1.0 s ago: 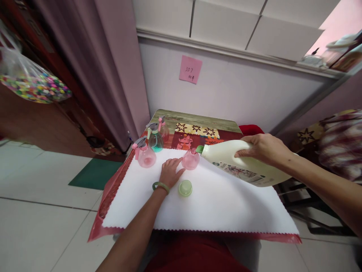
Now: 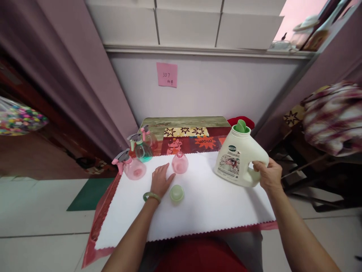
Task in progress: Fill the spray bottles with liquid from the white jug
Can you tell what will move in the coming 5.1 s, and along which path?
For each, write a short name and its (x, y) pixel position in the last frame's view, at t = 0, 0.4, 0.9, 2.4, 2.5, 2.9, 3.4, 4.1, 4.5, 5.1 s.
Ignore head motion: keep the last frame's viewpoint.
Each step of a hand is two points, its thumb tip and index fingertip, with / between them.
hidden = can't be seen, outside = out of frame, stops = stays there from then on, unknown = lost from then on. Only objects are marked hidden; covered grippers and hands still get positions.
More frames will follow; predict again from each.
white detergent jug: (239, 157) (242, 163) stops
light green jug cap: (176, 194) (176, 194) (176, 194) hidden hidden (119, 199) stops
grey and pink spray head: hidden hidden hidden (221, 157) (221, 157) hidden hidden (219, 150) (216, 135) (254, 171)
right hand: (252, 162)/(257, 162) (254, 169)/(257, 168) (251, 197)/(247, 197) (212, 194)/(212, 189) (219, 192)/(218, 187) (303, 169)/(288, 167) (264, 132)/(263, 136) (306, 187)/(300, 188) (248, 197)/(242, 197) (237, 172)/(235, 166)

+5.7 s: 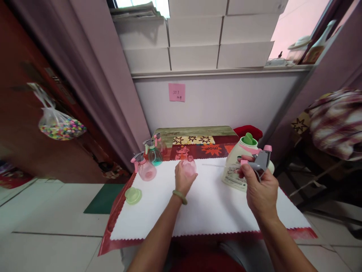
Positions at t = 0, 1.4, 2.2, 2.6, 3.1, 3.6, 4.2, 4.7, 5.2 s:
pink translucent spray bottle: (189, 167) (189, 168) (189, 168) (189, 168) (188, 169) (189, 163) (190, 169) (195, 166) (197, 168)
grey and pink spray head: (260, 160) (192, 148) (185, 151) (185, 151) (188, 151) (189, 152) (189, 151) (190, 136) (189, 138)
left hand: (195, 173)/(184, 161) (194, 174)/(184, 163) (193, 174)/(185, 160) (192, 174)/(186, 160) (193, 174)/(185, 160) (192, 162)/(189, 155) (191, 157)/(188, 155) (188, 145)/(185, 144) (186, 147)/(188, 147)
right hand: (242, 163)/(242, 159) (188, 155)/(191, 154) (187, 159)/(184, 153) (186, 160)/(184, 154) (185, 160)/(190, 158) (186, 160)/(189, 157) (183, 172)/(193, 162) (188, 172)/(202, 161) (190, 176)/(205, 162)

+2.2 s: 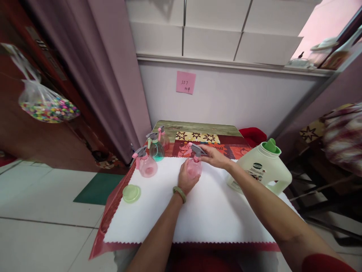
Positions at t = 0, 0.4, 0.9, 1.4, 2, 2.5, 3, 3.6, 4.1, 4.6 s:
pink translucent spray bottle: (194, 168) (194, 168) (193, 169) (196, 164) (196, 170) (207, 169) (211, 173) (212, 175) (208, 176) (218, 180)
grey and pink spray head: (196, 151) (195, 151) (198, 151) (198, 151) (198, 151) (207, 136) (207, 138) (197, 139) (195, 134) (196, 137)
left hand: (198, 175)/(191, 159) (198, 175)/(191, 159) (198, 175)/(191, 159) (201, 163)/(197, 155) (202, 157)/(197, 154) (206, 145)/(200, 144) (205, 148)/(204, 147) (201, 148)/(195, 148) (196, 144)/(194, 148) (200, 149)/(196, 149)
right hand: (197, 160)/(193, 152) (195, 161)/(192, 153) (193, 160)/(198, 158) (193, 160)/(197, 157) (188, 172)/(199, 162) (199, 175)/(214, 163) (202, 181)/(218, 166) (204, 182)/(219, 165) (203, 194)/(218, 164) (205, 191)/(233, 172)

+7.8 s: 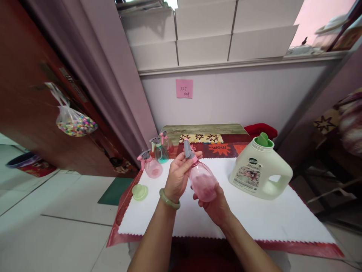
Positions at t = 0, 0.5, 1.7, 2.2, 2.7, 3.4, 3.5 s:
pink translucent spray bottle: (203, 181) (204, 179) (206, 180) (203, 180) (196, 172) (194, 170) (193, 169)
grey and pink spray head: (188, 150) (189, 149) (191, 150) (195, 154) (191, 158) stops
left hand: (196, 158)/(195, 152) (196, 157)/(193, 151) (202, 158)/(201, 157) (206, 164)/(205, 161) (199, 165)/(197, 162) (187, 175)/(187, 169) (187, 174)/(188, 168)
right hand: (213, 182)/(198, 179) (201, 193)/(205, 172) (210, 186)/(202, 177) (213, 173)/(195, 182) (208, 180)/(206, 185) (191, 167)/(193, 163) (191, 166)/(193, 162)

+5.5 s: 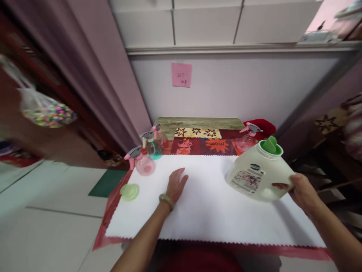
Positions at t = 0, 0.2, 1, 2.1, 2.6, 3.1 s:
white detergent jug: (259, 173) (248, 173) (155, 184) (149, 177) (151, 181) (151, 181)
left hand: (186, 176)/(186, 170) (179, 186)/(180, 181) (158, 231)/(143, 207) (148, 197)/(141, 197) unknown
right hand: (289, 172)/(288, 184) (273, 175)/(273, 186) (142, 217)/(143, 203) (243, 147)/(255, 144) (239, 144)/(254, 140) unknown

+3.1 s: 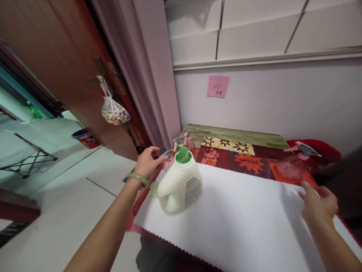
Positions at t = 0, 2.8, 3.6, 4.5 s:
pink spray bottle with grey trigger head: (168, 160) (231, 183) (241, 193) (257, 219)

